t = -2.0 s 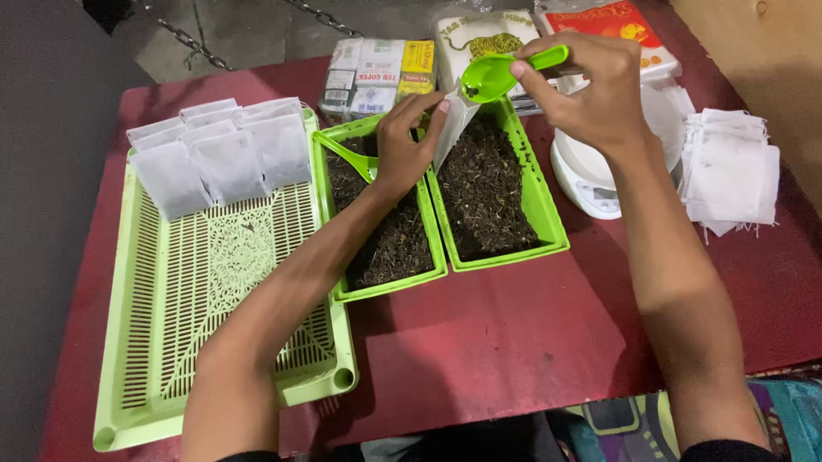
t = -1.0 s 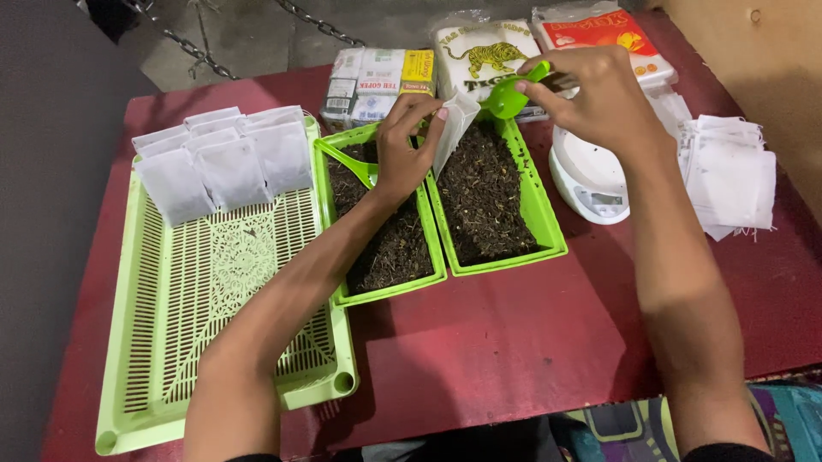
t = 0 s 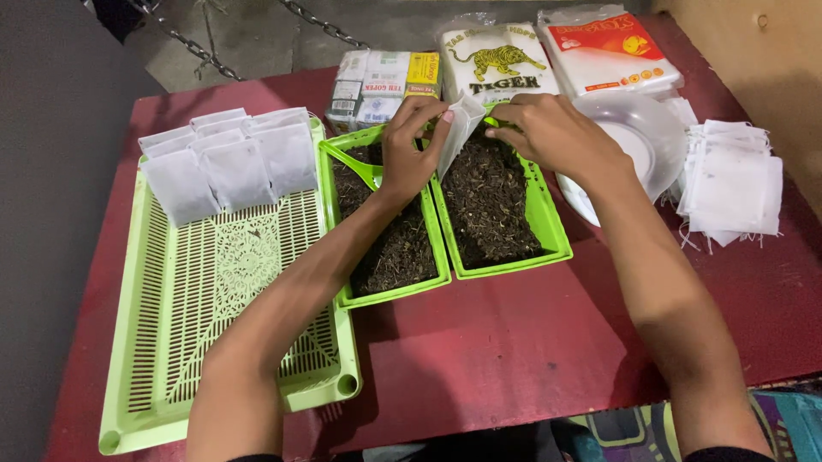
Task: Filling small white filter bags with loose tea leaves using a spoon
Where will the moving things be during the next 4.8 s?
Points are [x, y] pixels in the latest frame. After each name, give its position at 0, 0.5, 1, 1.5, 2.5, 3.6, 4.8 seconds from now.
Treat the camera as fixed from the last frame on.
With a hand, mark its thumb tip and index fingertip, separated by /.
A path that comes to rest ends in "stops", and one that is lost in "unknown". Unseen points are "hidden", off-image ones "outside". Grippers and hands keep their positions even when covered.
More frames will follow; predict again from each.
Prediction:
green plastic spoon: [495, 123] [497, 136] [515, 138] [522, 180] [498, 133] [529, 118] [525, 105]
left hand: [447, 113]/[454, 104] [449, 118]/[451, 106] [451, 117]/[454, 106] [449, 114]/[456, 106] [448, 114]/[450, 104] [430, 110]/[436, 111] [443, 117]/[446, 108]
right hand: [495, 132]/[496, 125] [482, 134]/[498, 130] [505, 122]/[536, 112] [504, 166]/[521, 164] [483, 135]/[499, 127] [520, 105]/[564, 110] [528, 90]/[535, 93]

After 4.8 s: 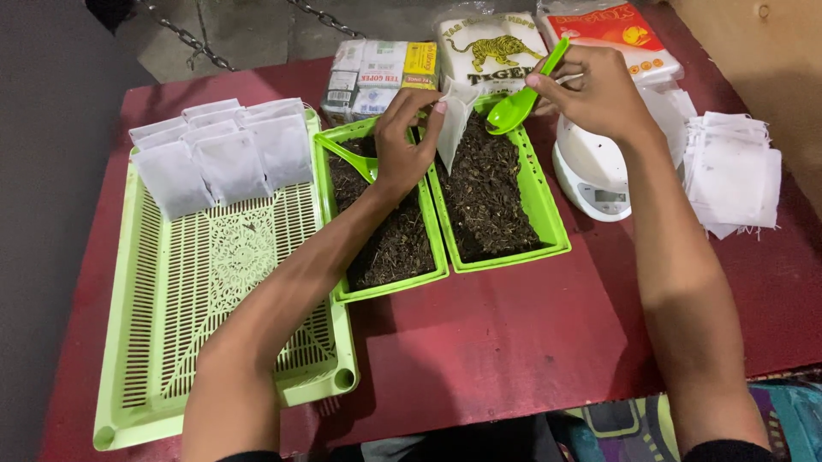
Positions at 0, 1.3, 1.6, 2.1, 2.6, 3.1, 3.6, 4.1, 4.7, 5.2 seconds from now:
green plastic spoon: [525, 95] [524, 78] [504, 99] [501, 105] [480, 104] stops
small white filter bag: [453, 124] [454, 120] [449, 116] [457, 119] [455, 125] [484, 63] [460, 80] [474, 107] [456, 122] [460, 118]
left hand: [441, 107]/[444, 98] [437, 103]/[440, 93] [432, 102]/[435, 92] [453, 97]/[460, 90] [452, 115]/[463, 96] [432, 69]/[468, 72] [468, 116]/[464, 121] [465, 130]/[464, 108] [452, 128]/[460, 118] [469, 134]/[471, 128]
right hand: [528, 80]/[535, 83] [517, 66]/[515, 59] [495, 103]/[490, 92] [490, 118]/[490, 70] [465, 146]/[453, 121] [491, 83]/[489, 78] [467, 114]/[462, 94] [472, 111]/[477, 109] [481, 110]/[471, 105] [488, 96]/[481, 117]

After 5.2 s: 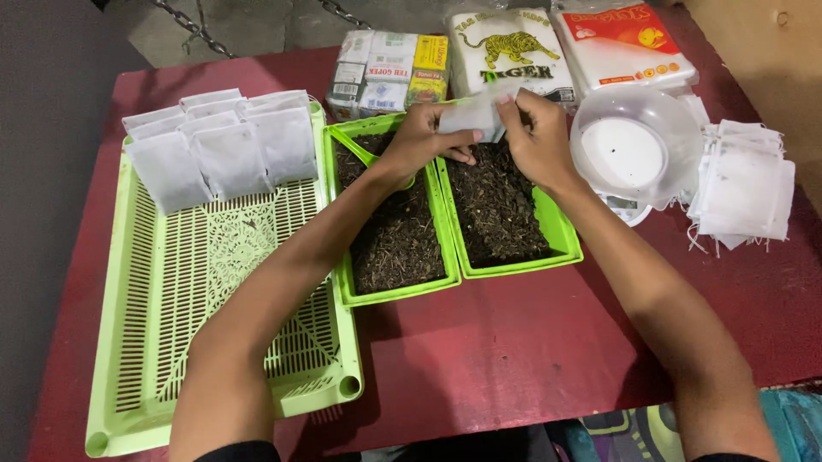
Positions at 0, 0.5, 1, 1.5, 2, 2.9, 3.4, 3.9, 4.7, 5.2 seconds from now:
small white filter bag: [473, 117] [471, 101] [468, 102] [470, 99] [468, 108] [472, 116] [470, 107] [475, 118] [494, 95] [487, 108]
left hand: [482, 134]/[484, 128] [481, 136]/[473, 107] [483, 136]/[481, 123] [489, 132]/[486, 125] [480, 131]/[482, 124] [483, 133]/[483, 122] [486, 134]/[484, 124] [485, 139]/[487, 129] [480, 119]/[484, 117] [481, 125]/[480, 108]
right hand: [503, 95]/[494, 117] [485, 113]/[502, 128] [488, 100]/[498, 124] [491, 100]/[485, 119] [481, 106]/[481, 114] [488, 103]/[492, 125] [495, 97]/[488, 110] [498, 101]/[493, 118] [520, 87]/[508, 103] [516, 95]/[516, 103]

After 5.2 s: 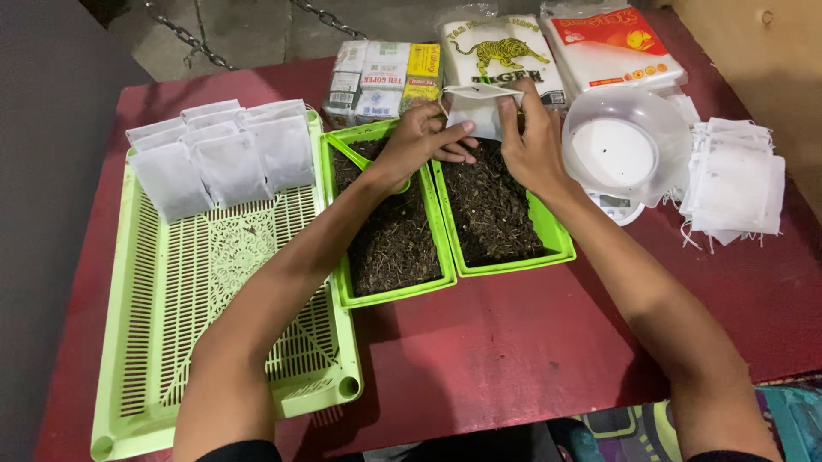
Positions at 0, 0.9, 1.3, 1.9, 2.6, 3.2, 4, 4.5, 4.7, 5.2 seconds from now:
left hand: [472, 128]/[472, 112] [472, 136]/[477, 121] [475, 142]/[478, 125] [476, 148]/[476, 139] stops
right hand: [504, 98]/[505, 106] [497, 101]/[498, 98] [492, 105]/[493, 109] [490, 108]/[480, 115] [486, 103]/[473, 107] [479, 110]/[471, 119] [481, 109]/[476, 114] [486, 100]/[480, 121] [488, 99]/[486, 115] [488, 101]/[480, 113]

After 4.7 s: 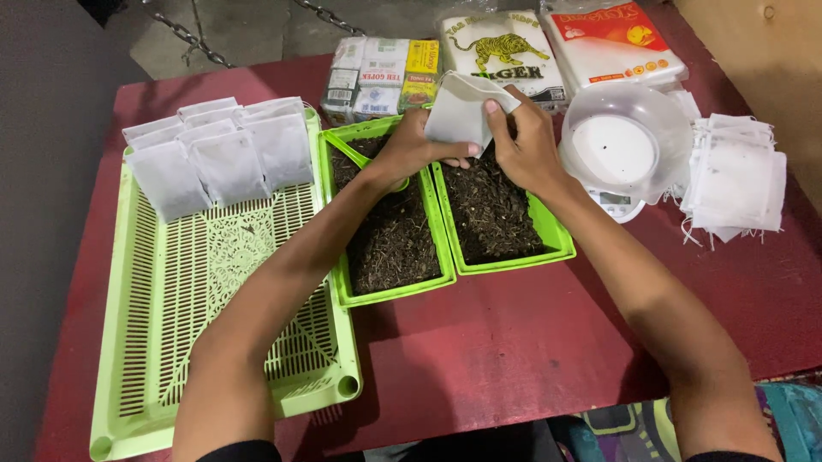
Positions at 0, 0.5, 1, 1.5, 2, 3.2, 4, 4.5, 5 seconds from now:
small white filter bag: [466, 112] [467, 112] [465, 112] [470, 103] [479, 102] [465, 95] [482, 94] [474, 91] [455, 81]
left hand: [477, 146]/[478, 129] [475, 142]/[477, 130] [476, 141]/[476, 127] [476, 136]/[474, 124] [477, 142]/[474, 118] [462, 79]/[452, 70] [464, 76]/[459, 79] [451, 80]/[451, 70] [438, 75]/[438, 67]
right hand: [487, 95]/[485, 111] [488, 96]/[479, 109] [484, 98]/[479, 118] [486, 93]/[485, 111] [495, 87]/[493, 87] [470, 101]/[501, 90] [465, 137]/[473, 33] [489, 77]/[493, 66] [494, 66]/[509, 41]

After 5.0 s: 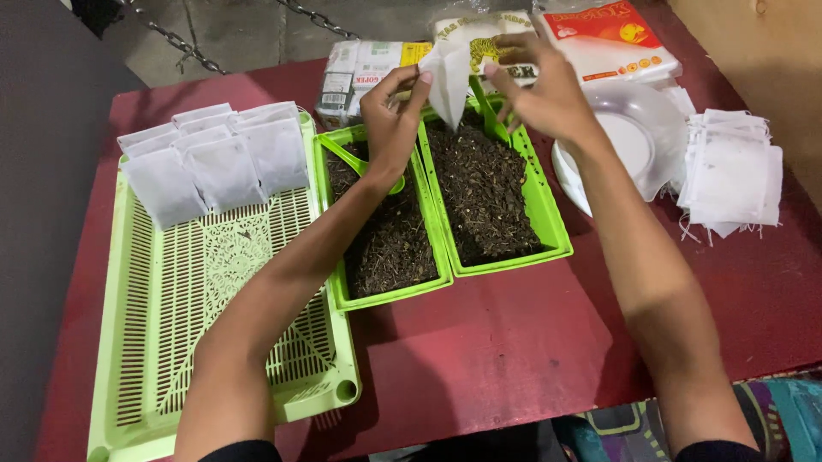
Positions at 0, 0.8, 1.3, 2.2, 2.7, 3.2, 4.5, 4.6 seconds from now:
green plastic spoon: [485, 108] [490, 101] [503, 89] [512, 95] [539, 54] [538, 18] [505, 25] [507, 25]
small white filter bag: [447, 83] [455, 93] [454, 100] [459, 102] [459, 106] [470, 108] [469, 115] [468, 115]
left hand: [429, 79]/[430, 71] [444, 86]/[441, 77] [439, 86]/[442, 78] [445, 92]/[444, 81] [445, 90]/[444, 81] [454, 99]/[452, 84] stops
right hand: [484, 68]/[499, 43] [485, 98]/[499, 103] [508, 75]/[511, 81] [521, 63]/[527, 77] [565, 11]/[565, 21] outside/[582, 0] [536, 14]/[536, 15] [537, 13]/[534, 15]

